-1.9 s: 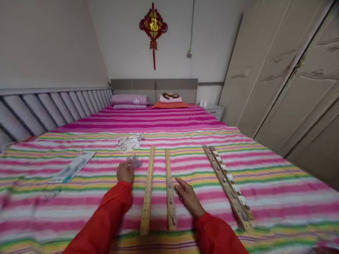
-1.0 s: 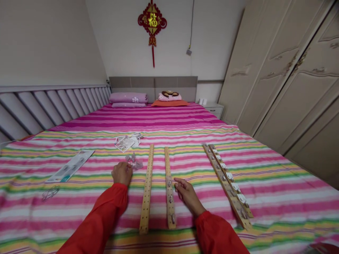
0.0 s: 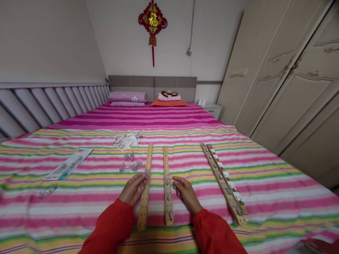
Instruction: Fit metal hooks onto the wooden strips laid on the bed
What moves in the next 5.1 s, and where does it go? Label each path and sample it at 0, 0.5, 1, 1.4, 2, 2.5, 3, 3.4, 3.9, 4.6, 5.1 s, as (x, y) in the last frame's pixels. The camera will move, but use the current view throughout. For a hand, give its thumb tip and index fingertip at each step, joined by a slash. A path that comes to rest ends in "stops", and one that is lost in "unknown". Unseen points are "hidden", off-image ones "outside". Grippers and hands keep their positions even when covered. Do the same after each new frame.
metal hook with clear adhesive pad: (146, 175) (166, 180) (168, 182) (170, 182) (169, 177) (167, 167) (167, 168) (167, 170) stops
left hand: (146, 175)/(143, 174) (168, 179)/(163, 178) (165, 178)/(163, 174) (170, 184)/(165, 183) (167, 177)/(166, 176) (166, 167)/(164, 167) (164, 169)/(163, 171) (164, 170)/(163, 171) (164, 172)/(164, 169) (165, 172)/(168, 169) (165, 172)/(167, 166)
right hand: (174, 180)/(173, 178) (168, 184)/(169, 182) (172, 182)/(171, 181) (175, 178)/(174, 174) (172, 175)/(172, 176) (170, 167)/(171, 166) (169, 169)/(168, 168) (168, 169)/(169, 168) (168, 170)/(168, 165) (167, 171)/(163, 166) (169, 172)/(167, 166)

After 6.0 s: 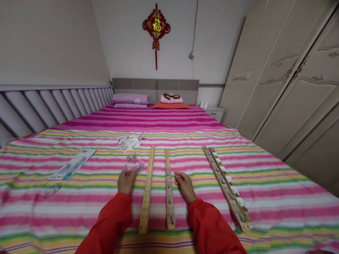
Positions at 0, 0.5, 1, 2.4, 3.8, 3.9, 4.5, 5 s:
perforated wooden strip with hooks: (169, 186) (169, 186) (169, 186) (169, 186) (169, 186) (169, 186) (169, 194) (169, 194)
metal hook with clear adhesive pad: (136, 168) (136, 173) (139, 176) (126, 174) (149, 201) (150, 202) (153, 204) (174, 213)
left hand: (136, 168)/(133, 172) (137, 178)/(135, 182) (139, 183)/(138, 186) (127, 181)/(129, 179) (145, 205)/(151, 196) (146, 207)/(152, 198) (153, 207)/(158, 200) (163, 212)/(173, 208)
right hand: (176, 175)/(175, 173) (177, 176)/(177, 176) (146, 175)/(147, 178) (142, 177)/(140, 180) (172, 229)/(170, 226) (172, 228)/(170, 226) (176, 253)/(172, 246) (184, 207)/(179, 205)

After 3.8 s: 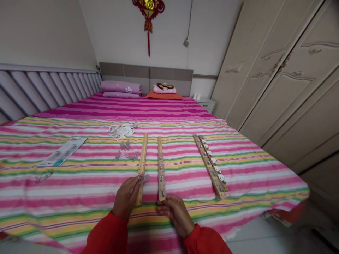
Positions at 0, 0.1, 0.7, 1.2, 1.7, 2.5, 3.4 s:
metal hook with clear adhesive pad: (143, 179) (144, 180) (146, 181) (165, 185) (165, 186) (164, 150) (160, 155)
left hand: (139, 183)/(144, 176) (140, 184)/(145, 177) (146, 184)/(151, 179) (156, 186)/(164, 182) (160, 183)/(170, 181) (166, 148)/(161, 148) (158, 154)/(158, 154)
right hand: (164, 201)/(162, 200) (163, 200)/(161, 199) (166, 218)/(163, 214) (173, 181)/(169, 181) (168, 183)/(169, 184) (167, 151)/(168, 153) (163, 155)/(165, 158)

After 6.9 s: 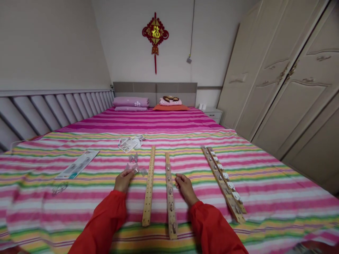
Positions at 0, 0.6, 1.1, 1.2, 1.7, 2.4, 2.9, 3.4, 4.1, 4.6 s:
metal hook with clear adhesive pad: (132, 168) (149, 167) (167, 170) (170, 171) (171, 167) (169, 158) (168, 160) (168, 160) (168, 161) (168, 166)
left hand: (135, 170)/(134, 170) (150, 170)/(150, 168) (169, 175)/(168, 172) (170, 178)/(168, 174) (169, 169)/(167, 169) (166, 161)/(166, 161) (166, 162)/(165, 162) (167, 163)/(166, 160) (168, 163)/(168, 157) (168, 162)/(164, 157)
right hand: (176, 176)/(175, 175) (172, 176)/(170, 176) (171, 171)/(171, 172) (174, 171)/(174, 174) (174, 164)/(174, 166) (171, 160)/(168, 156) (170, 160)/(167, 157) (169, 161)/(168, 157) (169, 159)/(167, 156) (170, 160)/(170, 155)

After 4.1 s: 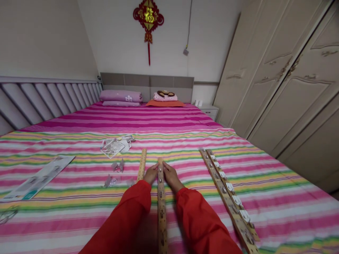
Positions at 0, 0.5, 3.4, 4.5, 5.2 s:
metal hook with clear adhesive pad: (160, 170) (161, 178) stops
metal hook with clear adhesive pad: (131, 184) (131, 184) hidden (119, 190) (158, 175)
left hand: (161, 170)/(161, 162) (161, 169)/(157, 162) (137, 176)/(138, 174) (120, 191)/(120, 180) (159, 173)/(157, 166)
right hand: (163, 166)/(161, 161) (163, 167)/(164, 160) (166, 174)/(165, 178) (157, 184)/(157, 182) (162, 177)/(163, 176)

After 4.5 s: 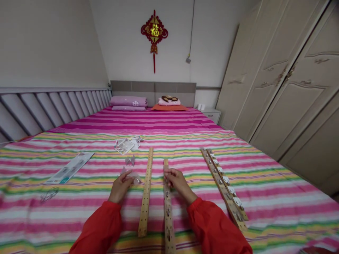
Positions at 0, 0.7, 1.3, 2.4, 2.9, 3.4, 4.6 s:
metal hook with clear adhesive pad: (133, 177) (165, 166) (166, 161) stops
left hand: (135, 177)/(133, 171) (165, 164)/(163, 159) (165, 158)/(164, 157) (165, 163)/(163, 159) (167, 165)/(168, 161) (167, 168)/(169, 162) (167, 164)/(166, 158)
right hand: (164, 172)/(164, 172) (168, 167)/(168, 168) (169, 160)/(169, 160) (168, 163)/(168, 161) (167, 164)/(163, 161) (167, 164)/(163, 161) (170, 160)/(170, 157)

